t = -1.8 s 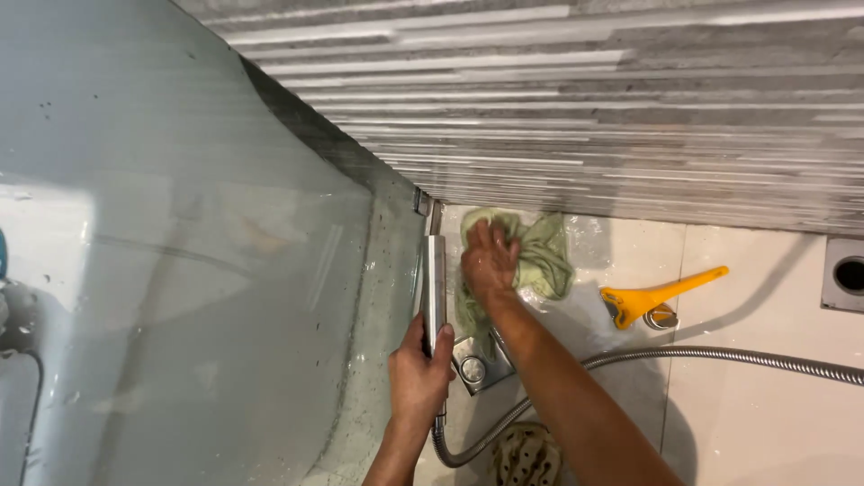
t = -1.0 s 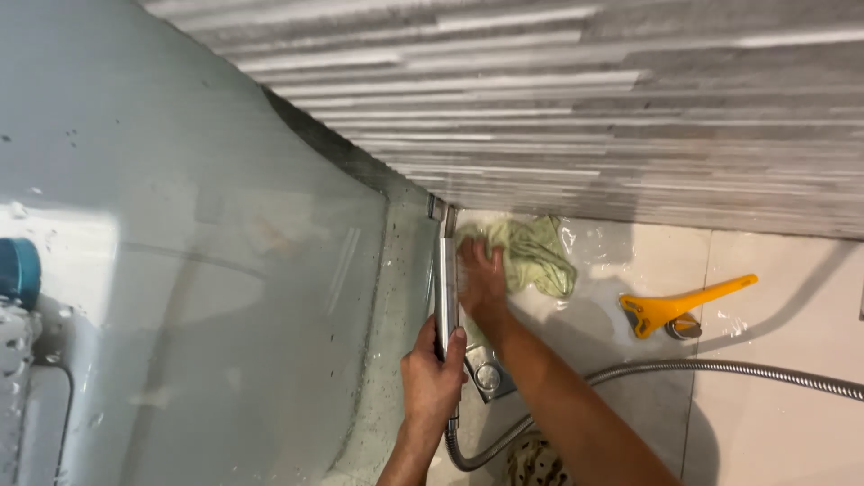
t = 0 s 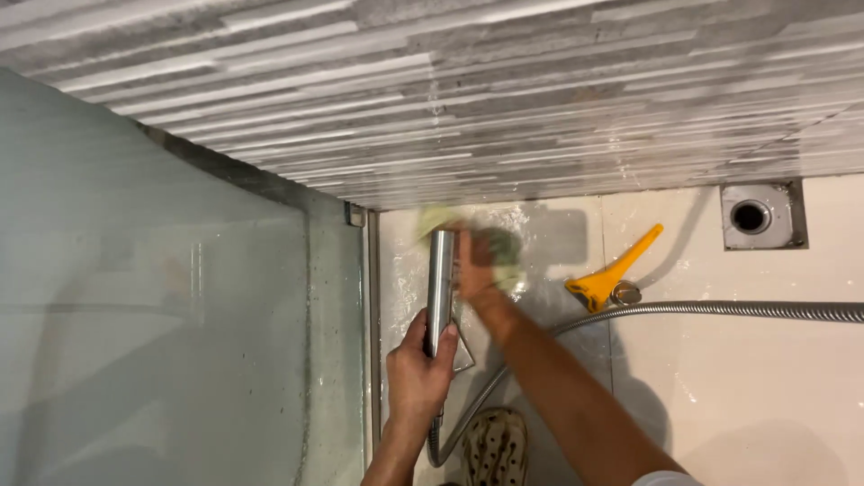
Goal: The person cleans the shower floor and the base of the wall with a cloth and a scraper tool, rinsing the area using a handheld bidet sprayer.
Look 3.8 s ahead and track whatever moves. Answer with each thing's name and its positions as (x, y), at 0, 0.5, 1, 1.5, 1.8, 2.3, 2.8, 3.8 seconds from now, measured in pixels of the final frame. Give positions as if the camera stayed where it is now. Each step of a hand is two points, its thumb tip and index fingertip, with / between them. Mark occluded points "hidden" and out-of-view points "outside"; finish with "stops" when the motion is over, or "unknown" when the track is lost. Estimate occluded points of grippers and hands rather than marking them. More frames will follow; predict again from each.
chrome handheld sprayer with hose: (441, 286) (455, 287) (512, 291) (493, 284) (491, 285) (518, 291) (550, 295) (540, 268)
light green cloth: (479, 246) (505, 257) (481, 270) (477, 263) (575, 231) (644, 302) (655, 270) (537, 306)
yellow scraper: (609, 277) (609, 277) (619, 324) (663, 397) stops
left hand: (449, 328)/(430, 307) (468, 335)/(451, 316) (512, 334)/(495, 305) (501, 326)/(485, 295) (498, 326)/(482, 300) (516, 332)/(505, 300) (538, 333)/(528, 300) (538, 315)/(532, 296)
right hand: (441, 260)/(452, 230) (501, 244)/(513, 232) (624, 305)/(630, 299) (463, 302)/(458, 269) (569, 234)/(570, 215) (631, 303)/(638, 276) (606, 286)/(603, 272) (549, 340)/(557, 313)

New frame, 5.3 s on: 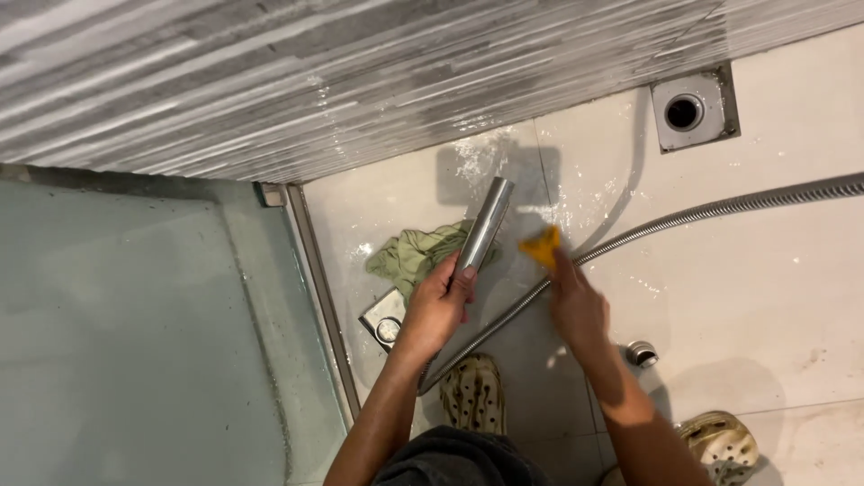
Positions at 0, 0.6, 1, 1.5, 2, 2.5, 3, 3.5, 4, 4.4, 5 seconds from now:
chrome handheld sprayer with hose: (483, 229) (481, 225) (479, 224) (485, 222) (484, 224) (482, 224) (482, 218) (477, 215) (510, 166) (563, 136) (569, 141)
yellow scraper: (549, 254) (551, 225) (554, 230) (541, 233) (542, 196) (548, 137) (557, 149) (561, 213) (598, 201) (642, 119) (664, 109)
left hand: (472, 263)/(469, 244) (470, 263)/(466, 237) (469, 263)/(465, 237) (474, 261)/(470, 238) (475, 262)/(472, 238) (472, 265)/(468, 241) (471, 264)/(466, 240) (470, 258)/(465, 234) (495, 217)/(490, 189) (538, 179)/(538, 160) (542, 183)/(546, 164)
right hand: (551, 262)/(556, 237) (549, 245)/(555, 219) (553, 250)/(558, 222) (552, 256)/(560, 230) (541, 219)/(549, 193) (543, 176)/(552, 152) (544, 188)/(551, 157) (546, 235)/(558, 205) (577, 216)/(588, 195) (613, 147)/(614, 133) (635, 140)/(640, 133)

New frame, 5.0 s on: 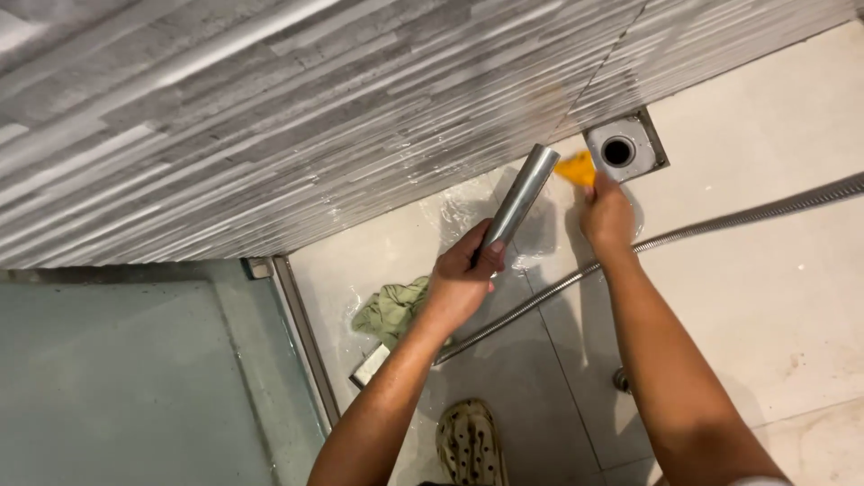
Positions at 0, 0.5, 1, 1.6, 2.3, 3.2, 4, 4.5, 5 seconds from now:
chrome handheld sprayer with hose: (518, 200) (544, 173) (623, 137) (607, 136) (603, 140) (717, 120) (784, 18) hidden hidden
yellow scraper: (581, 173) (532, 360) (707, 330) (626, 143) (606, 139) (624, 345) (665, 226) (697, 220) (697, 220)
left hand: (500, 238)/(503, 221) (527, 218)/(533, 213) (602, 173)/(598, 170) (604, 173)/(591, 165) (600, 180)/(587, 166) (710, 158)/(693, 131) (767, 63)/(737, 28) unknown
right hand: (589, 186)/(592, 180) (556, 376)/(549, 348) (745, 352)/(736, 329) (658, 144)/(659, 135) (635, 138)/(635, 134) (671, 346)/(661, 333) (724, 230)/(714, 222) (632, 258)/(636, 238) (476, 335)/(460, 325)

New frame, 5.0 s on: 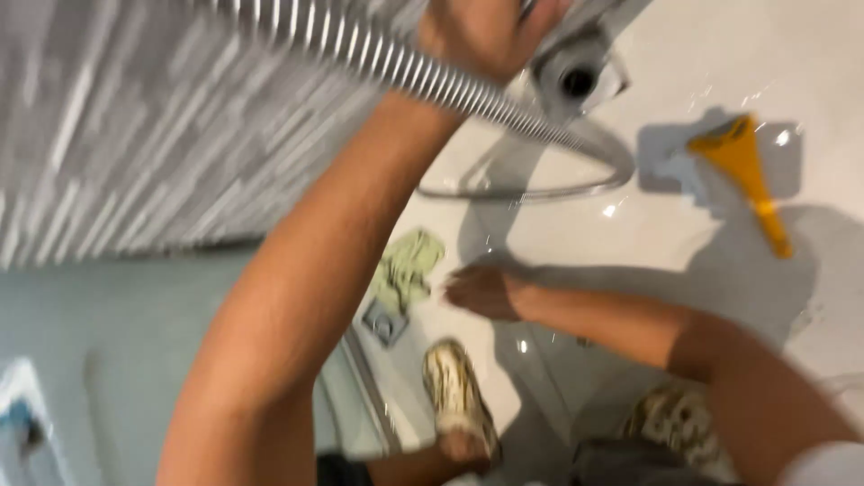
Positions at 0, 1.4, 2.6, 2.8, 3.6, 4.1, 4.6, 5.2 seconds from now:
light green cloth: (406, 267) (716, 110) (733, 21) (708, 35) (606, 77) (581, 94) (584, 87) (585, 85)
left hand: (542, 19)/outside outside outside outside outside outside outside outside
right hand: (468, 307)/(451, 298) outside outside outside outside outside outside outside

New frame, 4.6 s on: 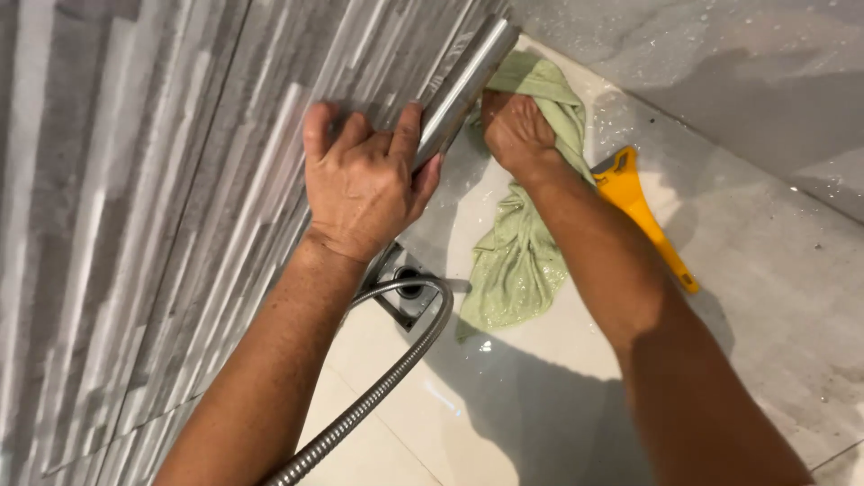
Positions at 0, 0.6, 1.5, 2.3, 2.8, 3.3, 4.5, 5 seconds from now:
chrome handheld sprayer with hose: (459, 92) (455, 96) (496, 84) (573, 135) (668, 265) (741, 370) (673, 201) (735, 152)
light green cloth: (524, 203) (525, 201) (558, 200) (625, 273) outside outside outside (756, 204)
yellow scraper: (639, 211) (639, 211) (639, 211) (639, 211) (639, 211) (639, 211) (639, 211) (744, 101)
left hand: (435, 153)/(411, 106) (431, 155)/(410, 107) (465, 154)/(441, 99) (525, 209)/(517, 140) (611, 322)/(603, 253) (649, 396)/(656, 350) (627, 274)/(602, 222) (712, 216)/(691, 170)
right hand: (498, 97)/(495, 97) (495, 97)/(494, 95) (532, 99)/(532, 99) (699, 253)/(656, 217) outside outside outside (821, 205)/(845, 171)

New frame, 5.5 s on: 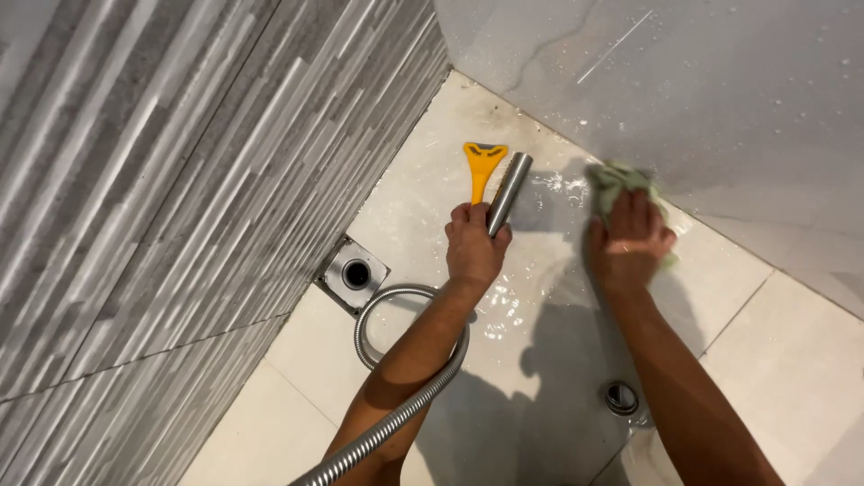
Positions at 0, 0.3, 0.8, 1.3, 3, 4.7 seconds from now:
chrome handheld sprayer with hose: (506, 196) (477, 192) (450, 239) (464, 279) (410, 319) (460, 272)
light green cloth: (621, 196) (535, 126) (538, 104) (479, 93) (423, 212) (550, 451)
yellow scraper: (481, 175) (440, 177) (409, 216) (421, 252) (367, 299) hidden
left hand: (507, 230)/(490, 208) (483, 232)/(463, 209) (460, 284)/(436, 261) (470, 318)/(444, 300) (426, 357)/(403, 343) (480, 292)/(464, 296)
right hand: (598, 222)/(628, 191) (521, 151)/(532, 116) (521, 119)/(551, 95) (482, 107)/(478, 84) (427, 224)/(421, 211) (583, 439)/(544, 445)

